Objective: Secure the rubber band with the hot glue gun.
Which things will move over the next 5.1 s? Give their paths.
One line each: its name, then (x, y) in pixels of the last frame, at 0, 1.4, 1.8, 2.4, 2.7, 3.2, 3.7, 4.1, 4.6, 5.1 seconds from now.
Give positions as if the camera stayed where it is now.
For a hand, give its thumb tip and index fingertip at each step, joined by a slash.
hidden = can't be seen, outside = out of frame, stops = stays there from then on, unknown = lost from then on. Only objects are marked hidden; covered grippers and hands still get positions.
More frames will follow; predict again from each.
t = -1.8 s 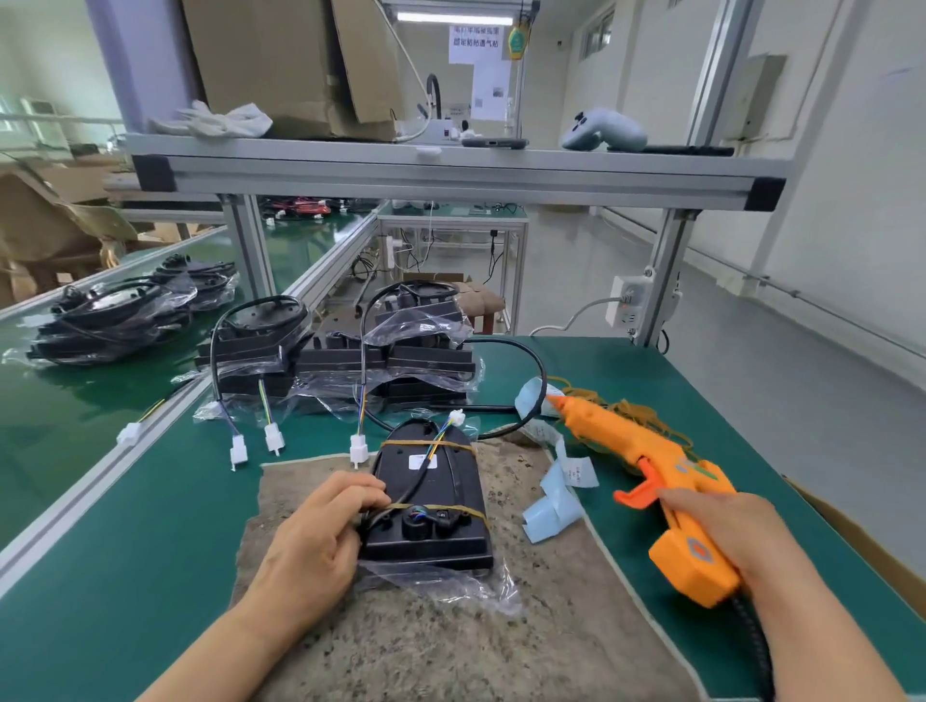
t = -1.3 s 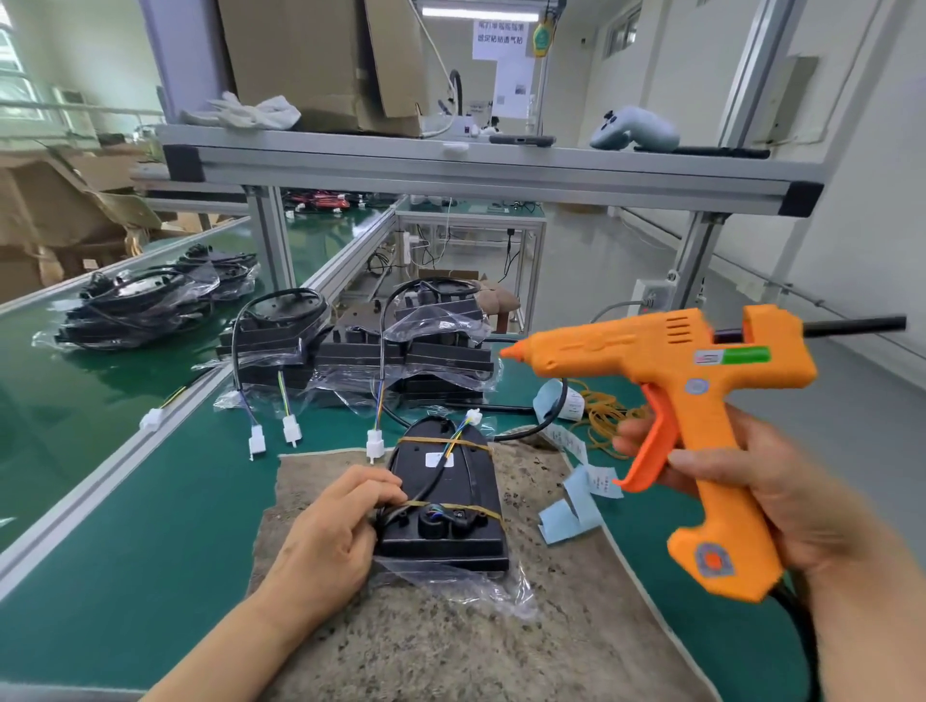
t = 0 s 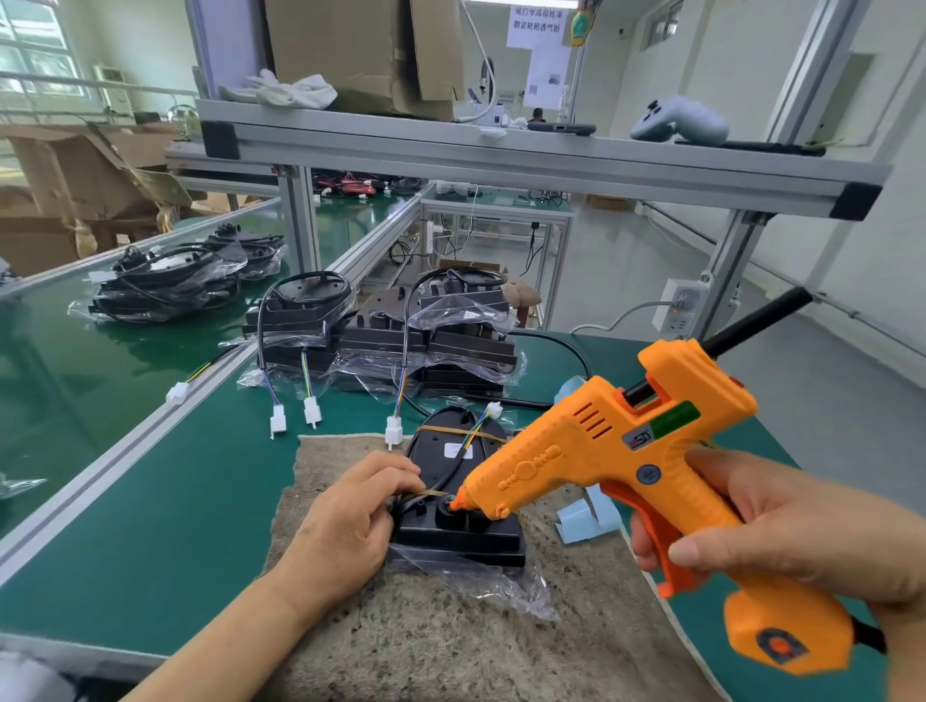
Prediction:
orange hot glue gun: (645, 454) (645, 447) (641, 445) (641, 446) (641, 446) (645, 448) (648, 449) (648, 445) (654, 451) (670, 450)
right hand: (670, 559)/(615, 487) (662, 539)/(617, 480) (661, 541)/(620, 480) (661, 541)/(618, 477) (661, 540)/(619, 473) (668, 542)/(616, 473) (675, 541)/(622, 468) (674, 539)/(624, 467) (678, 544)/(627, 470) (678, 548)/(627, 467)

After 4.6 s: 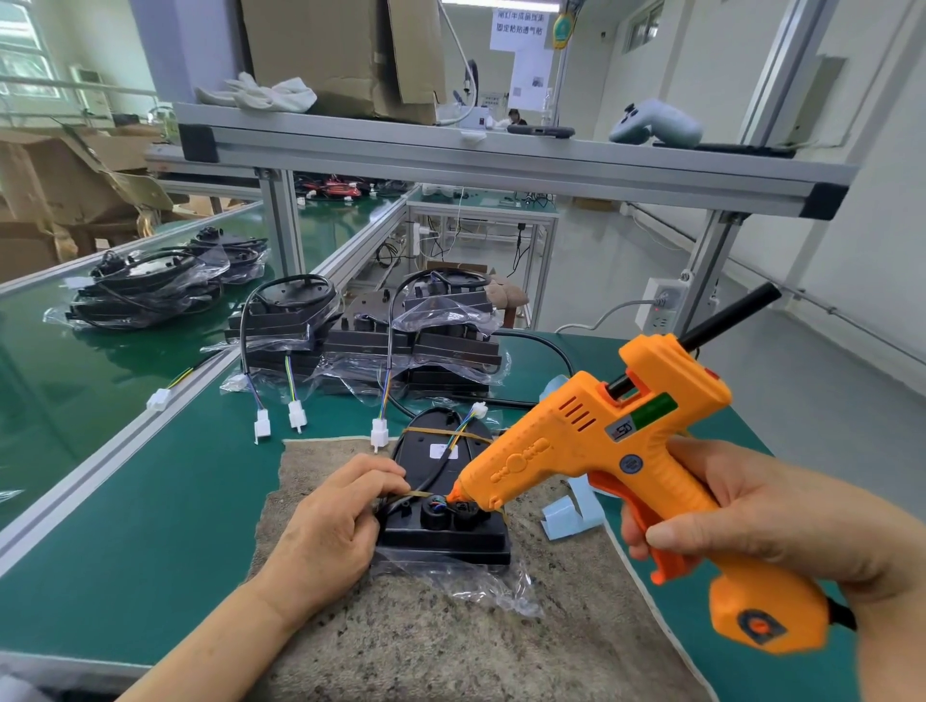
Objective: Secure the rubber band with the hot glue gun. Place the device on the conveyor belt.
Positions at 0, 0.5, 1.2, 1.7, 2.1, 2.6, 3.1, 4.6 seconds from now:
orange hot glue gun: (629, 446) (646, 445) (683, 487) (663, 479) (649, 503) (661, 480) stops
black device with two rubber bands: (444, 494) (446, 493) (446, 493) (445, 493) (446, 490) (440, 485) (436, 458) outside
left hand: (359, 513)/(405, 493) (362, 512)/(407, 493) (363, 509)/(409, 493) (361, 512)/(408, 493) (375, 466)/(403, 458) (421, 449)/(419, 440) (403, 407)/(390, 380) outside
right hand: (652, 536)/(604, 465) (655, 540)/(606, 462) (682, 473)/(656, 496) (663, 482)/(649, 521) (588, 452)/(600, 485) (457, 442)/(478, 441) (420, 427)/(433, 371) outside

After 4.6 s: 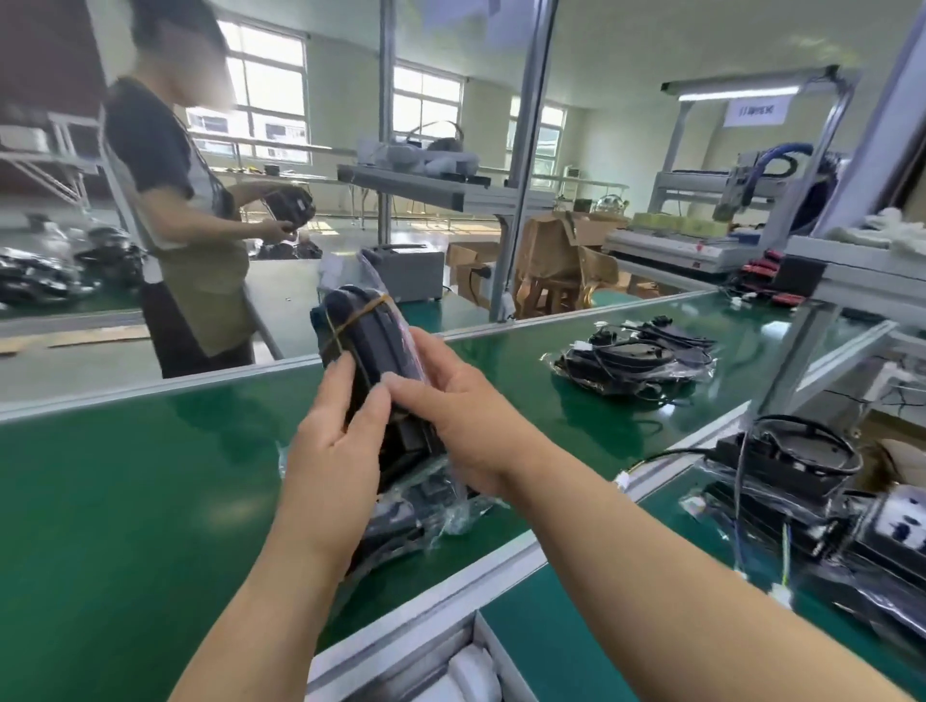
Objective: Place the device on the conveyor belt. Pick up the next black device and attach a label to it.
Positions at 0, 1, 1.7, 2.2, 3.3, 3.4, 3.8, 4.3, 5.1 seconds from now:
black device with two rubber bands: (375, 384) (223, 511) (241, 517) hidden hidden hidden hidden hidden hidden
black device with looped cable: (789, 457) (789, 457) (789, 457) (789, 457) (803, 435) (821, 421) outside outside outside
left hand: (384, 374)/(386, 332) (260, 492)/(245, 480) (262, 523)/(259, 522) (496, 486)/(472, 474) (764, 404)/(763, 422) (765, 395)/(762, 421) outside outside outside
right hand: (379, 378)/(373, 340) (290, 499)/(274, 480) (368, 510)/(342, 490) (613, 509)/(583, 476) (835, 440)/(869, 434) (836, 427)/(903, 421) outside outside outside

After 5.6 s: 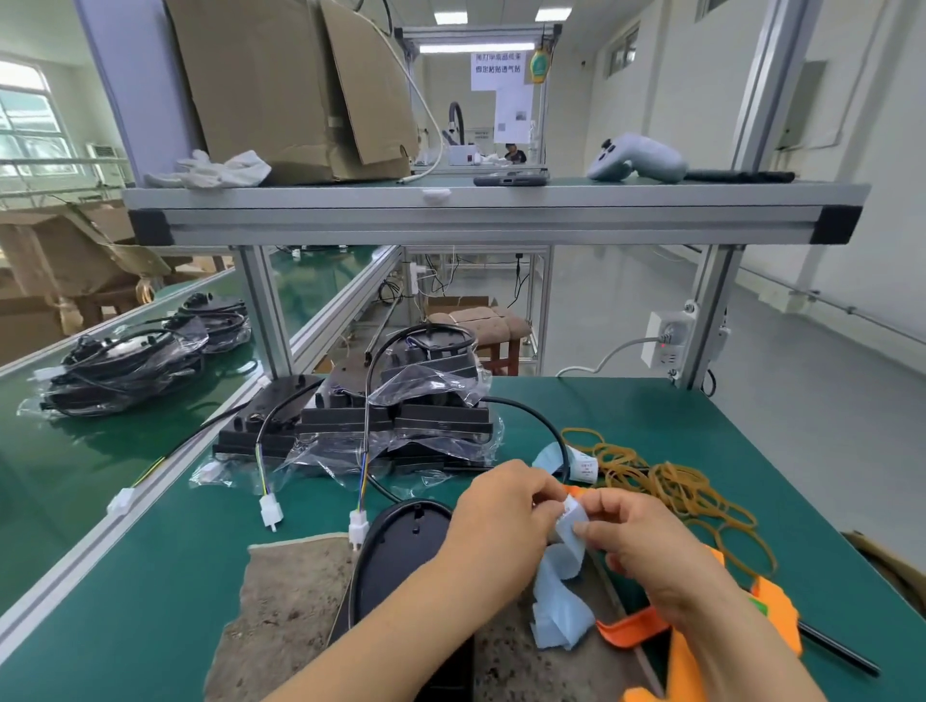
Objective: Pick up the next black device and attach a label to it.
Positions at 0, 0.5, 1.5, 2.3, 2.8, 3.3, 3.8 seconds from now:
light blue label backing strip: (564, 564) (559, 563) (582, 560) (569, 570) (572, 572) (601, 564) (601, 564)
small white label: hidden hidden hidden (563, 511) (532, 493) (467, 488) (443, 492)
left hand: (556, 492)/(567, 491) (545, 501)/(551, 512) (556, 512)/(557, 528) (565, 526)/(564, 545) (514, 496)/(517, 503) (471, 488)/(465, 493) (428, 478)/(425, 499)
right hand: (570, 526)/(557, 525) (564, 527)/(550, 521) (642, 517)/(611, 518) (600, 517)/(572, 518) (563, 526)/(560, 480) (482, 500)/(483, 499) (449, 495)/(454, 487)

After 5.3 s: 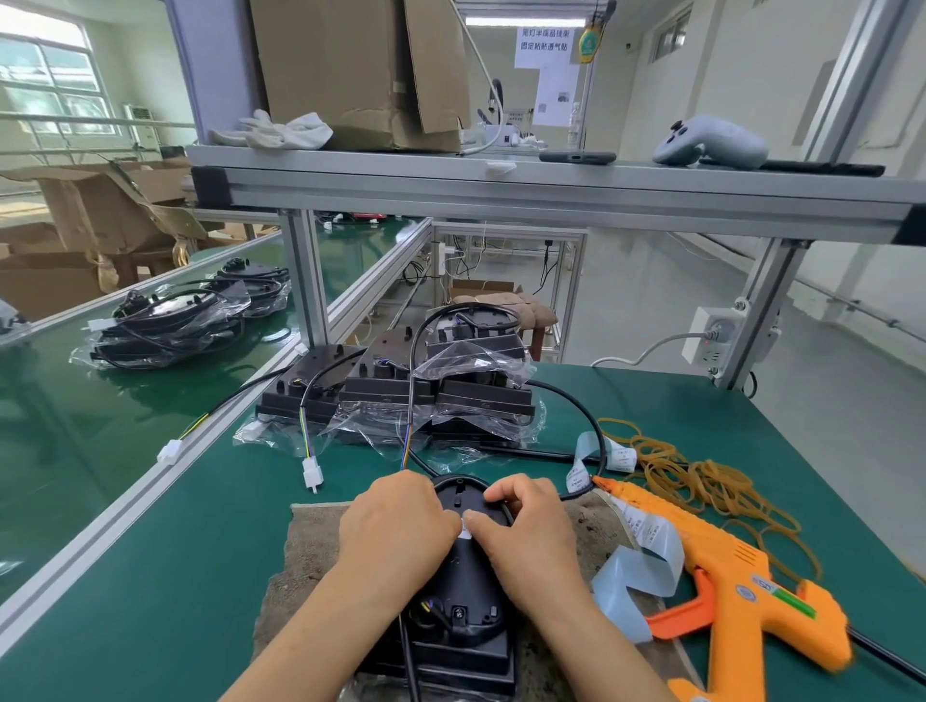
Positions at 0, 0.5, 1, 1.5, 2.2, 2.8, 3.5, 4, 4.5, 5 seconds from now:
left hand: (445, 506)/(430, 508) (458, 503)/(411, 483) (460, 648)/(465, 636) (519, 661)/(507, 653) (514, 608)/(494, 571) (488, 622)/(484, 615) (481, 614)/(483, 600) (487, 620)/(501, 588) (414, 502)/(414, 506) (436, 494)/(444, 470)
right hand: (463, 511)/(482, 498) (464, 514)/(485, 498) (467, 516)/(485, 497) (473, 512)/(484, 492) (529, 576)/(528, 591) (497, 543)/(500, 529) (479, 547)/(483, 526) (482, 539)/(461, 540) (483, 527)/(487, 515) (466, 478)/(498, 440)

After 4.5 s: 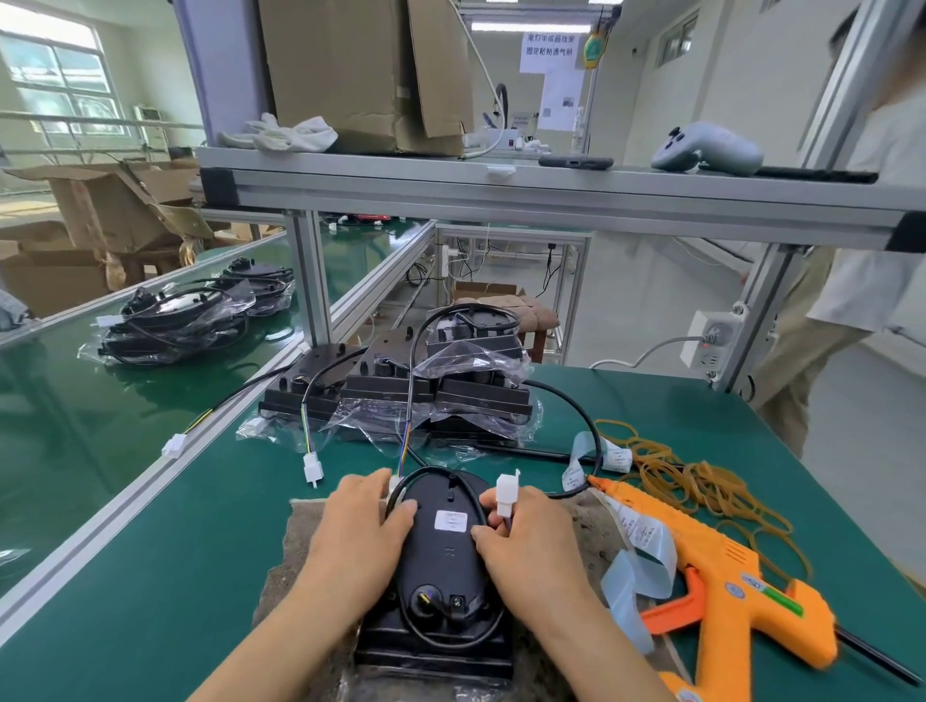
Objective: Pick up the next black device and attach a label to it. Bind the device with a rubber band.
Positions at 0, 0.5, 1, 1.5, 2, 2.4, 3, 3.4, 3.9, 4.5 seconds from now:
black device with looped cable: (441, 573) (443, 572) (446, 573) (443, 572) (444, 571) (445, 573) (445, 571) (445, 566) (452, 547) (448, 563)
left hand: (411, 497)/(412, 501) (433, 490)/(442, 467) (423, 483)/(435, 459) (417, 479)/(422, 463) (418, 479)/(432, 457) (423, 485)/(443, 458) (425, 481)/(441, 466) (422, 472)/(432, 467) (420, 488)/(434, 473) (427, 422)/(445, 418)
right hand: (479, 523)/(482, 511) (463, 475)/(495, 438) (501, 473)/(534, 490) (477, 497)/(525, 521) (488, 486)/(489, 500) (499, 496)/(505, 487) (490, 475)/(503, 482) (580, 400)/(576, 407) (605, 429)/(612, 434) (514, 412)/(514, 413)

